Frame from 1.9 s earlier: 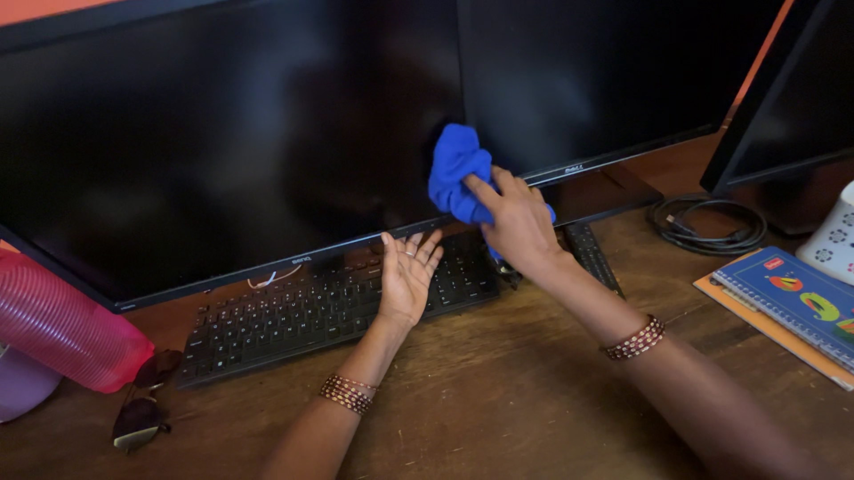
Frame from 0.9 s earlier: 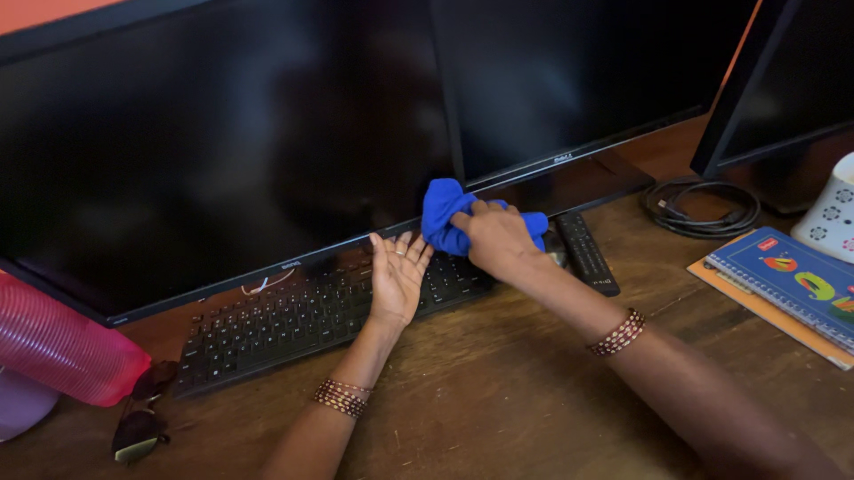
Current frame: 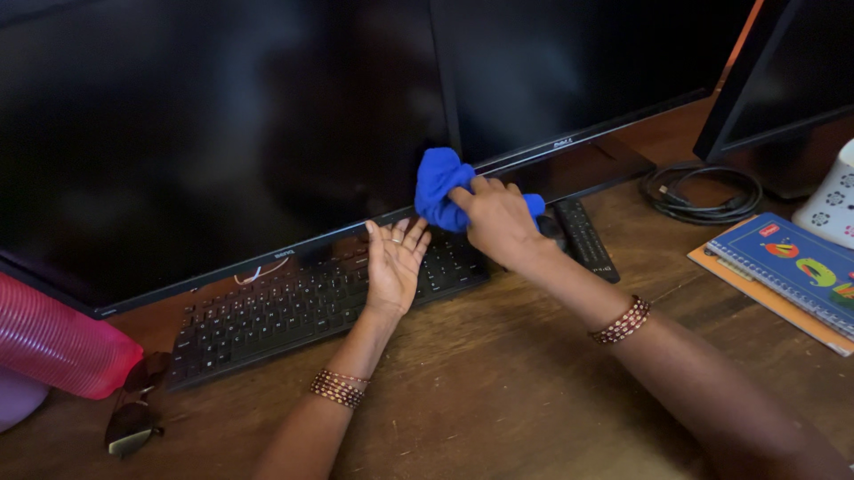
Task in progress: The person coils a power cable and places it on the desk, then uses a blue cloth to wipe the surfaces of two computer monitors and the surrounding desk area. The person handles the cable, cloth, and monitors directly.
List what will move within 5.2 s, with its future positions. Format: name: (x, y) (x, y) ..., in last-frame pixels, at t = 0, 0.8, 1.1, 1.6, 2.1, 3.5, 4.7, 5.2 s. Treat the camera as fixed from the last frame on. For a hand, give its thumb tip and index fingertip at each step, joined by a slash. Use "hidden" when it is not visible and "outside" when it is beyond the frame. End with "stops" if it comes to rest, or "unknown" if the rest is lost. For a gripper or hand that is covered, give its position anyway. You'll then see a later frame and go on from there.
blue cloth: (447, 192) (426, 66) outside (440, 141) (450, 207) (417, 211) (433, 285) (382, 309)
left hand: (365, 224)/(389, 212) (366, 223)/(398, 216) (364, 219)/(398, 216) (367, 227)/(399, 220) (365, 225)/(401, 214) (389, 216)/(411, 201) (392, 278)/(390, 251) (332, 275)/(332, 254)
right hand: (476, 220)/(454, 194) (454, 100)/(436, 59) outside (455, 168)/(442, 134) (461, 235)/(448, 208) (428, 256)/(407, 202) (456, 261)/(451, 242) (456, 304)/(436, 292)

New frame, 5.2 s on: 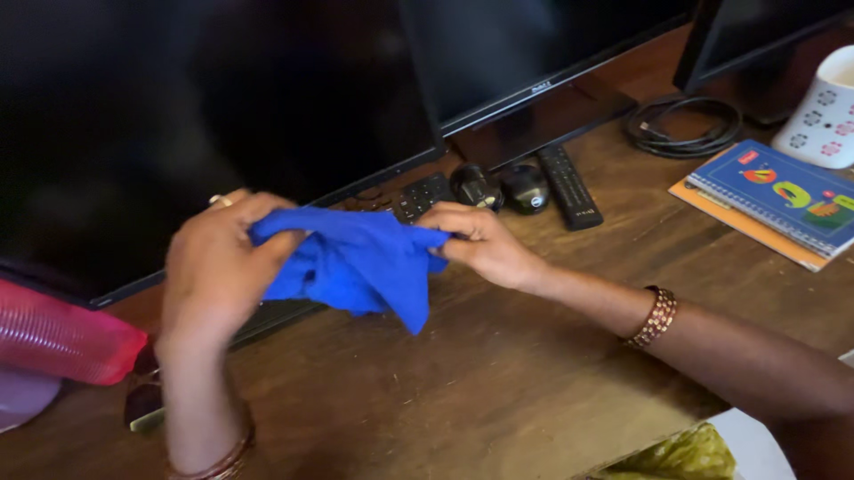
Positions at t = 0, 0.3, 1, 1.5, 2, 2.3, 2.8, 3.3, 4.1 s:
blue cloth: (355, 261) (384, 265) (397, 295) (335, 302) (402, 312) (408, 298) (438, 310) (390, 231) (416, 220)
left hand: (299, 232)/(297, 211) (367, 205)/(365, 185) (418, 243)/(432, 234) (330, 225)/(311, 215) (371, 277)/(364, 264) (352, 250)/(347, 238) (407, 223)/(408, 215) (340, 201)/(348, 202) (373, 167)/(379, 175)
right hand: (430, 251)/(409, 241) (426, 289)/(401, 276) (422, 327)/(397, 318) (406, 283)/(400, 220) (441, 246)/(429, 238) (445, 227)/(434, 221) (445, 230)/(441, 210) (427, 242)/(415, 204) (427, 256)/(412, 205)

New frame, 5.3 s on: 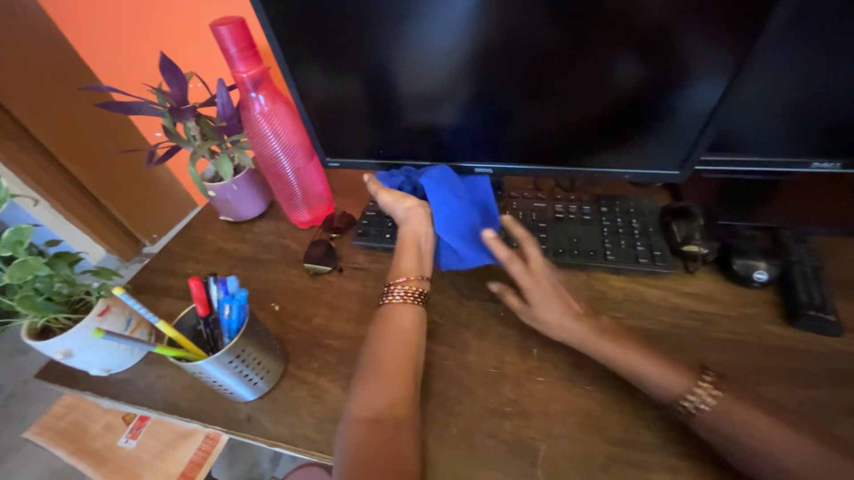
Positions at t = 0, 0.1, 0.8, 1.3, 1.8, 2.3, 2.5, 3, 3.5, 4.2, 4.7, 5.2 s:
blue cloth: (454, 211) (443, 208) (407, 216) (429, 212) (440, 213) (411, 213) (418, 215) (439, 212) (462, 214) (498, 225) (549, 243) (627, 221)
left hand: (367, 176)/(389, 161) (353, 177)/(376, 162) (336, 173)/(352, 166) (362, 170)/(377, 165) (366, 168)/(380, 164) (331, 173)/(354, 173) (340, 168)/(357, 168) (363, 165)/(378, 162) (387, 170)/(398, 167) (428, 169)/(435, 174) (493, 174)/(504, 178) (532, 178)/(534, 183)
right hand: (488, 288)/(484, 232) (467, 286)/(453, 239) (424, 295)/(412, 267) (429, 295)/(420, 256) (433, 283)/(436, 275) (427, 285)/(434, 279) (426, 288)/(433, 282) (427, 290)/(433, 282) (437, 295)/(438, 287) (465, 315)/(467, 306) (523, 307)/(524, 305) (719, 199)/(712, 192)

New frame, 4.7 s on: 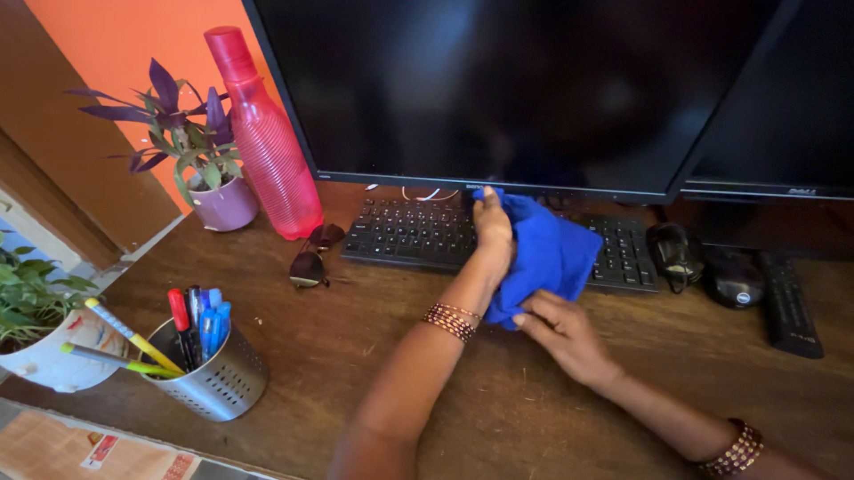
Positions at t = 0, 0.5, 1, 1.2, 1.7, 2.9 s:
blue cloth: (543, 256) (619, 234) (618, 218) (575, 226) (568, 213) outside
left hand: (487, 187)/(497, 191) (525, 191)/(526, 196) (529, 191)/(528, 200) (510, 188)/(510, 196) (536, 193)/(541, 199) unknown
right hand: (518, 319)/(518, 317) (708, 214)/(701, 207) (699, 181)/(709, 157) (611, 214)/(639, 180) (573, 251)/(577, 189) outside

